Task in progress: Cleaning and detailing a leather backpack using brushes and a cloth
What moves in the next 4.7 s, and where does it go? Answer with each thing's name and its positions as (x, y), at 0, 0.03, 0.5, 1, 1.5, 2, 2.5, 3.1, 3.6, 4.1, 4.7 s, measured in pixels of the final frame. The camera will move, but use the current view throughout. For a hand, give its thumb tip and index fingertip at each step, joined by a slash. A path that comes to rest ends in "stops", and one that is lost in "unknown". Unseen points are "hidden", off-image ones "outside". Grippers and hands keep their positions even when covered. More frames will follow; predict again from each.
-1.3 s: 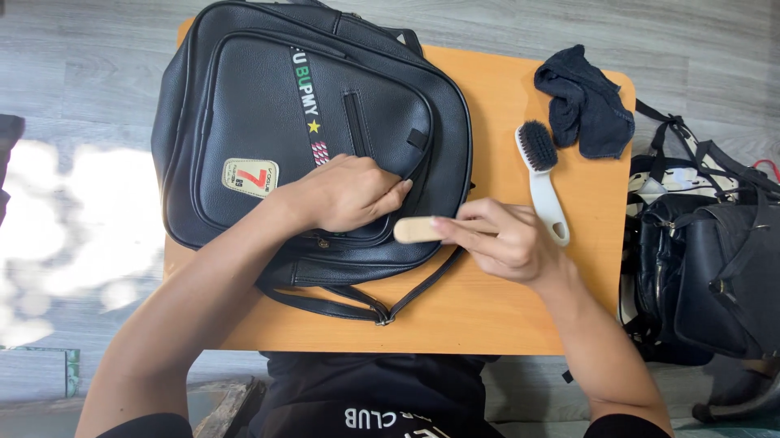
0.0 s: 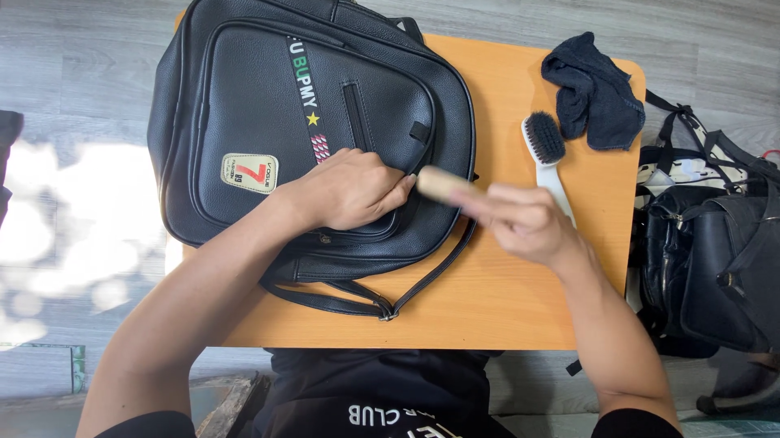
wooden-handled brush: (461, 193) (465, 183) (438, 240) (463, 195) (457, 206) (445, 231) (471, 176) (471, 176) (455, 209) (443, 237) (463, 206)
right hand: (479, 208)/(453, 203) (477, 212)/(453, 209) (457, 243)/(430, 246) (485, 207)/(463, 208) (473, 219)/(451, 215) (461, 241)/(438, 238) (480, 191)/(457, 176) (479, 194)/(454, 178) (472, 224)/(452, 223) (470, 244)/(438, 248) (487, 224)/(459, 225)

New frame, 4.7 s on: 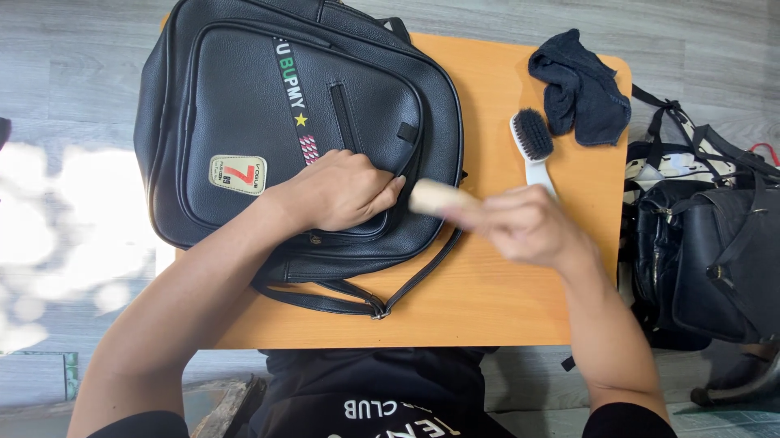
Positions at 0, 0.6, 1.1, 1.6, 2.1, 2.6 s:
black leather backpack: (299, 139) (301, 142) (311, 163) (313, 161) (308, 152) (303, 151)
wooden-handled brush: (452, 203) (481, 171) (500, 146) (503, 147) (447, 226) (467, 168)
left hand: (402, 184)/(366, 203) (409, 191)/(371, 205) (448, 226)/(407, 229) (436, 188)/(411, 184) (413, 160)/(399, 169) (412, 161)/(402, 170)
right hand: (477, 221)/(449, 222) (497, 191)/(483, 181) (504, 168)/(494, 152) (508, 168)/(498, 151) (461, 225)/(446, 205) (477, 194)/(461, 182)

